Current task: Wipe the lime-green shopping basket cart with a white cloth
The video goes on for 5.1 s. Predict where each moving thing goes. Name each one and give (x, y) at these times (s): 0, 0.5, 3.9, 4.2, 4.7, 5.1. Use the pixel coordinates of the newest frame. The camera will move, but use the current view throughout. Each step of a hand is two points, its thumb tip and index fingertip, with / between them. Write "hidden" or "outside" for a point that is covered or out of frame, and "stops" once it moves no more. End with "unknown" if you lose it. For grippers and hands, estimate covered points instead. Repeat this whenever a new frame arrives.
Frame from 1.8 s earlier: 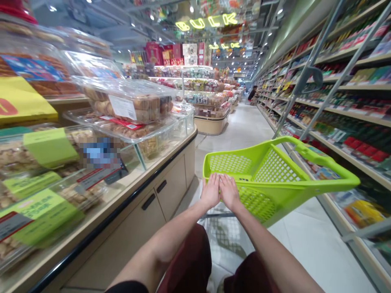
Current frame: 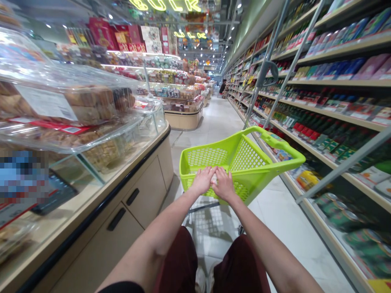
lime-green shopping cart: (232, 168) (232, 168) (232, 168) (244, 171) (236, 165) (232, 163)
white cloth: (214, 177) (209, 179) (207, 181) (215, 181) (206, 178) (200, 179)
left hand: (210, 180)/(216, 168) (208, 183)/(208, 166) (207, 187)/(212, 179) (210, 187)/(216, 180) (208, 184)/(215, 177) (208, 186)/(210, 175)
right hand: (214, 183)/(214, 169) (211, 181)/(208, 173) (232, 189)/(226, 179) (234, 189)/(227, 179) (233, 184)/(227, 175) (232, 182)/(227, 171)

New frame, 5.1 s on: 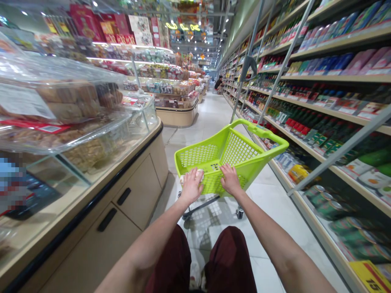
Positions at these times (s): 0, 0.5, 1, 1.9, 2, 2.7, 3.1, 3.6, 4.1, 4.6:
white cloth: (192, 177) (193, 176) (208, 182) (201, 176) (194, 171) (207, 178) (217, 184) (202, 199) (188, 203) (189, 202)
left hand: (200, 183)/(202, 172) (193, 180)/(196, 173) (206, 188)/(211, 180) (200, 180)/(206, 174) (196, 175)/(200, 169) (208, 183)/(215, 179) (219, 189)/(214, 173) (205, 196)/(206, 194) (188, 194)/(193, 195) (187, 196)/(197, 199)
right hand: (224, 178)/(219, 168) (227, 178)/(221, 167) (233, 175)/(230, 162) (224, 193)/(217, 181) (225, 193)/(219, 181) (229, 195)/(226, 182) (220, 187)/(222, 179) (197, 217)/(200, 194) (190, 212)/(185, 197) (186, 212)/(186, 195)

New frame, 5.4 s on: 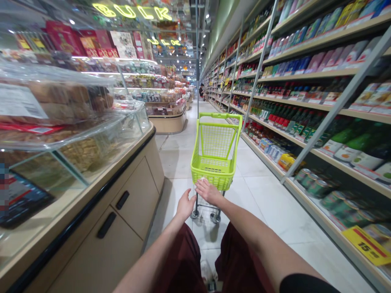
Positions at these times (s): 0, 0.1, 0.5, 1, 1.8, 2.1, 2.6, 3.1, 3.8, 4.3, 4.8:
lime-green shopping cart: (216, 155) (216, 155) (216, 155) (216, 155) (216, 155) (216, 155) (216, 153) (218, 158) (211, 155) (204, 155) (200, 155)
white cloth: (202, 181) (201, 175) (210, 183) (220, 185) (230, 174) (225, 185) (219, 173) (230, 184) (230, 179) (229, 180) (230, 176)
left hand: (194, 195)/(190, 188) (195, 195)/(191, 188) (201, 200)/(197, 189) (209, 201)/(211, 187) (213, 194)/(214, 179) (210, 194)/(212, 178) (204, 184)/(206, 171) (205, 192)/(210, 181) (215, 196)/(220, 179) (213, 190)/(221, 177) (212, 194)/(218, 177)
right hand: (198, 191)/(194, 188) (198, 187)/(193, 183) (205, 194)/(201, 189) (215, 194)/(211, 189) (227, 186)/(222, 178) (226, 193)/(220, 186) (216, 184)/(209, 176) (235, 191)/(228, 180) (234, 183)/(228, 173) (230, 182)/(225, 175) (232, 182)/(228, 173)

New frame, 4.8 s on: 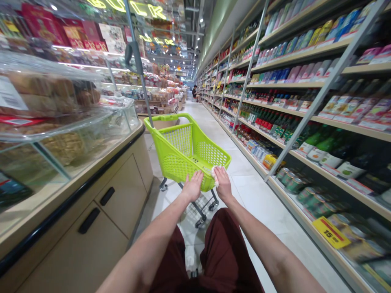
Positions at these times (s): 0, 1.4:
white cloth: (215, 173) (201, 168)
left hand: (197, 189)/(203, 174) (186, 193)/(188, 178)
right hand: (216, 178)/(213, 169) (195, 180)/(191, 175)

